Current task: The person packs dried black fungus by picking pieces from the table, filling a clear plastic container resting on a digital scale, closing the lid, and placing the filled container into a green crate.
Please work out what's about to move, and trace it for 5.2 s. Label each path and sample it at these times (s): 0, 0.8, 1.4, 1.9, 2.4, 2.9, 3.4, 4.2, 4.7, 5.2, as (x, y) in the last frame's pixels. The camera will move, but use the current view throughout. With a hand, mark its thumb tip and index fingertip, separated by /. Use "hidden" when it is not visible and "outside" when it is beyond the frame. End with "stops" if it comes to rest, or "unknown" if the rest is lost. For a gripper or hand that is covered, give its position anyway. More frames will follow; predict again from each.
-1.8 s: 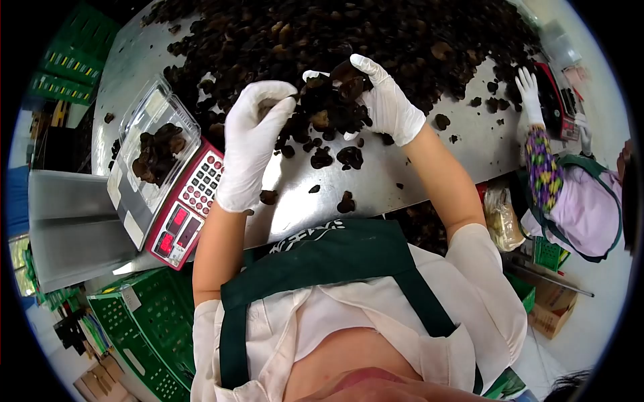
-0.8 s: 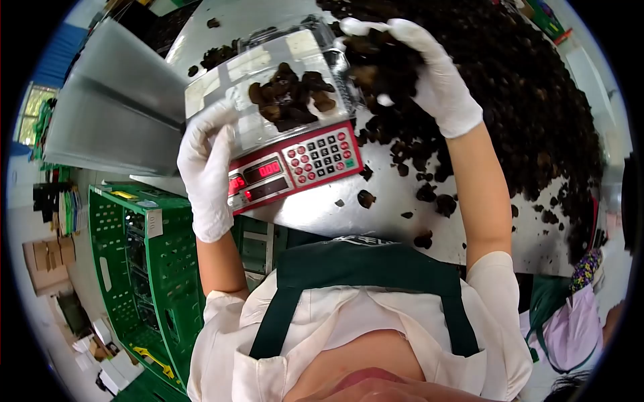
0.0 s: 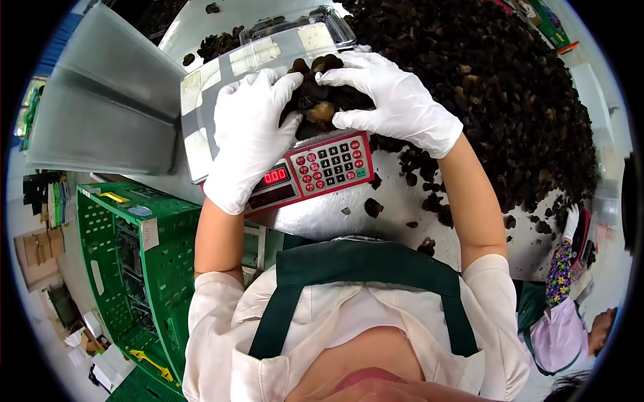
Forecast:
handful of black fungus: (324, 98) (329, 84) (329, 84) (329, 84) (329, 84) (329, 84) (329, 84) hidden hidden hidden
small black fungus piece: hidden (332, 162) (483, 268) hidden hidden hidden hidden hidden hidden hidden
black fungus piece: hidden hidden hidden (453, 218) (458, 221) (422, 213) (358, 107) hidden hidden hidden
left hand: (295, 108)/(299, 82) (320, 179)/(322, 169) (165, 97)/(146, 69) (347, 106)/(356, 71) (338, 114)/(320, 51) (227, 151)/(193, 122) (187, 173)/(152, 151) (266, 144)/(266, 112) (257, 145)/(258, 117) (248, 138)/(237, 103)
right hand: (343, 117)/(326, 76) (344, 161)/(334, 141) (491, 268)/(489, 264) (444, 251)/(460, 221) (456, 222)/(464, 208) (421, 210)/(422, 204) (354, 106)/(342, 86) (292, 113)/(272, 83) (412, 104)/(408, 85) (408, 133)/(407, 110)

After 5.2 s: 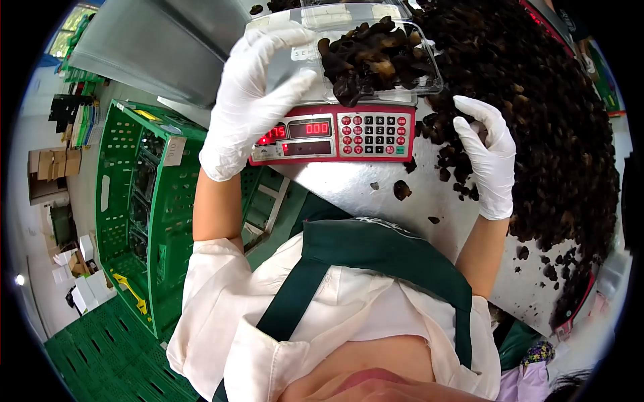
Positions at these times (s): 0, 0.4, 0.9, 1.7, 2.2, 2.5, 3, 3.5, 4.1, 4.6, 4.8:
clear plastic clamshell container: (372, 57) (372, 57) (372, 57) (372, 57) (372, 57) (372, 57) (367, 55) (372, 58) (363, 90) (291, 183) (238, 198)
left hand: (308, 75)/(308, 39) (337, 78)/(347, 63) (336, 69)/(340, 54) (264, 54)/(260, 26) (259, 46)/(256, 16) (304, 5)/outside (317, 0)/outside (315, 85)/(331, 50) (302, 162)/(275, 94) (221, 250)/(229, 169) (178, 253)/(185, 176)
right hand: (456, 121)/(459, 100) (468, 128)/(474, 111) (441, 142)/(442, 125) (467, 124)/(462, 112) (488, 102)/(486, 91) (458, 37)/(453, 23) (407, 20)/(397, 10) (437, 70)/(425, 53) (421, 121)/(420, 78) (318, 165)/(309, 116) (265, 156)/(260, 101)

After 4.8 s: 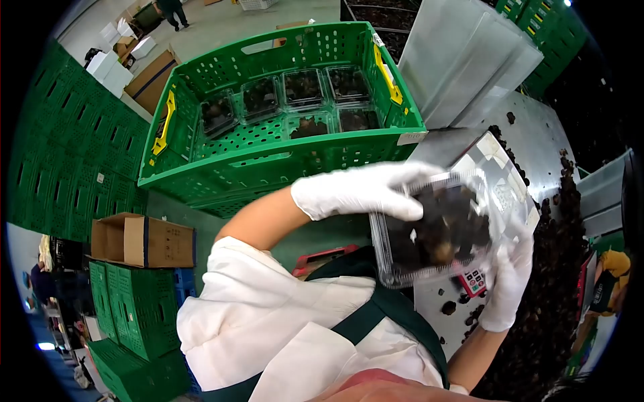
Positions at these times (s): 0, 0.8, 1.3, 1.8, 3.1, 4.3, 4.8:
clear plastic clamshell container: (435, 228) (271, 135) hidden hidden hidden hidden hidden
left hand: (427, 223)/(445, 181) (314, 54)/(317, 37) (501, 24)/(488, 18) (541, 20)/(528, 10) (450, 309)/(467, 322) (444, 304)/(462, 316) (441, 300)/(458, 312)
right hand: (498, 241)/(509, 214) (517, 317)/(525, 308) (486, 368)/(494, 360) (491, 360)/(497, 353) (495, 310)/(513, 305) outside (474, 376)/(490, 385)

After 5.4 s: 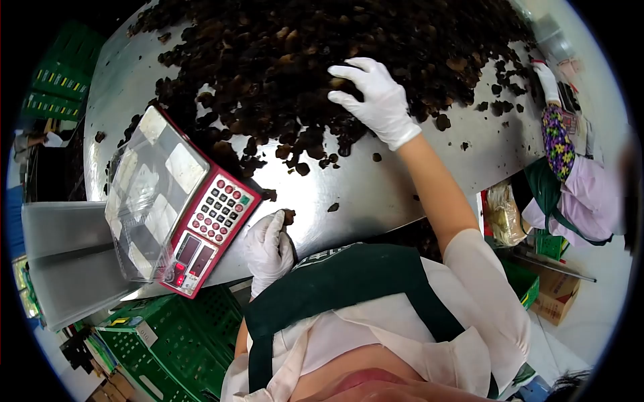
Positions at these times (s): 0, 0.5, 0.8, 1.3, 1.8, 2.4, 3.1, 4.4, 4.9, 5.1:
clear plastic clamshell container: (144, 213) (144, 213) (144, 213) (149, 198) (147, 203) (165, 190) (157, 194) stops
handful of black fungus: hidden hidden (310, 68) (265, 63) (136, 208) (166, 191) (166, 191) (166, 191) (168, 186) (179, 173)
left hand: (275, 229)/(282, 208) (260, 248)/(257, 238) (138, 301)/(116, 277) (162, 252)/(158, 236) (172, 247)/(163, 232) (174, 246)/(166, 234) (148, 283)/(135, 275) (119, 247)/(100, 236) (130, 201)/(115, 169) (160, 202)/(147, 179)
right hand: (334, 95)/(336, 69) (292, 86)/(281, 54) (298, 79)/(293, 61) (232, 45)/(212, 61) (132, 229)/(119, 208) (304, 138)/(296, 89) (270, 99)/(270, 87) (118, 130)/(118, 132) (158, 137)/(160, 142) (168, 127)/(171, 131)

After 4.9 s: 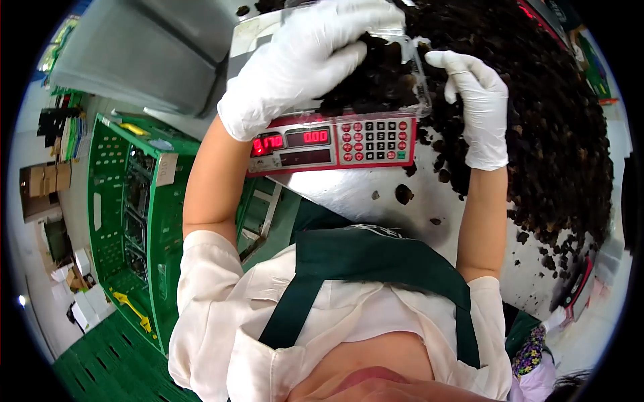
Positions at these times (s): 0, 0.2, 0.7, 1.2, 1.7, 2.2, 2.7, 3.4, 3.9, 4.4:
clear plastic clamshell container: (362, 72) (362, 72) (362, 72) (362, 72) (348, 67) (348, 69) (348, 65) (329, 70) (308, 68) (339, 90)
handful of black fungus: (370, 78) (373, 76) (363, 73) (353, 71) (353, 71) (354, 73) (348, 59) (330, 67) (307, 65) (332, 92)
curled black fungus piece: hidden hidden hidden hidden hidden hidden hidden (419, 133) (394, 121) (410, 154)
left hand: (362, 52)/(396, 18) (362, 82)/(376, 55) (350, 73)/(369, 26) (263, 16)/outside (291, 15)/outside (268, 79)/(302, 39) (297, 113)/(295, 65) (300, 140)/(299, 90) (258, 110)/(236, 75) (278, 153)/(262, 114)
right hand: (444, 55)/(432, 55) (456, 61)/(442, 60) (384, 30)/(365, 16) (455, 55)/(451, 42) (463, 90)/(443, 86) (401, 92)/(417, 66) (429, 76)/(412, 62) (402, 87)/(394, 69) (373, 83)/(362, 73) (395, 119)/(386, 96)

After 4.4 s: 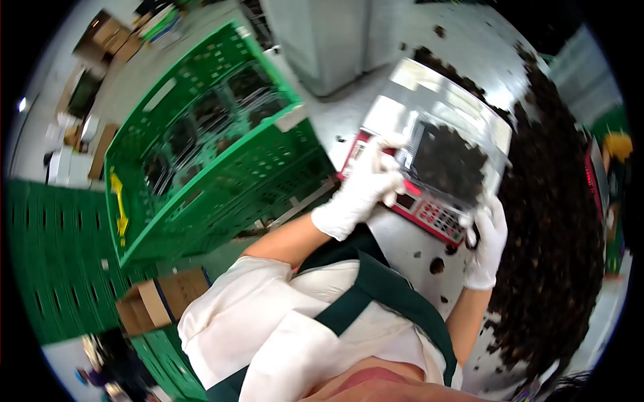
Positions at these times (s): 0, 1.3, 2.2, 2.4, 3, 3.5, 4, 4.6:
clear plastic clamshell container: (448, 164) (224, 149) hidden hidden hidden hidden hidden hidden
handful of black fungus: (449, 164) (225, 146) hidden hidden hidden hidden hidden hidden
curled black fungus piece: (472, 237) (360, 240) (491, 244) (490, 259) (471, 285) (492, 304) (482, 311) hidden
left hand: (399, 180)/(400, 143) (178, 160)/(179, 118) (185, 40)/(185, 19) (483, 123)/(526, 111) (460, 272)/(472, 265) outside outside outside
right hand: (479, 209)/(479, 190) (344, 197)/(329, 199) (514, 238)/(499, 210) (503, 259)/(503, 224) (480, 283)/(474, 269) (508, 302)/(507, 285) (501, 309)/(491, 292) (489, 302)/(488, 297)

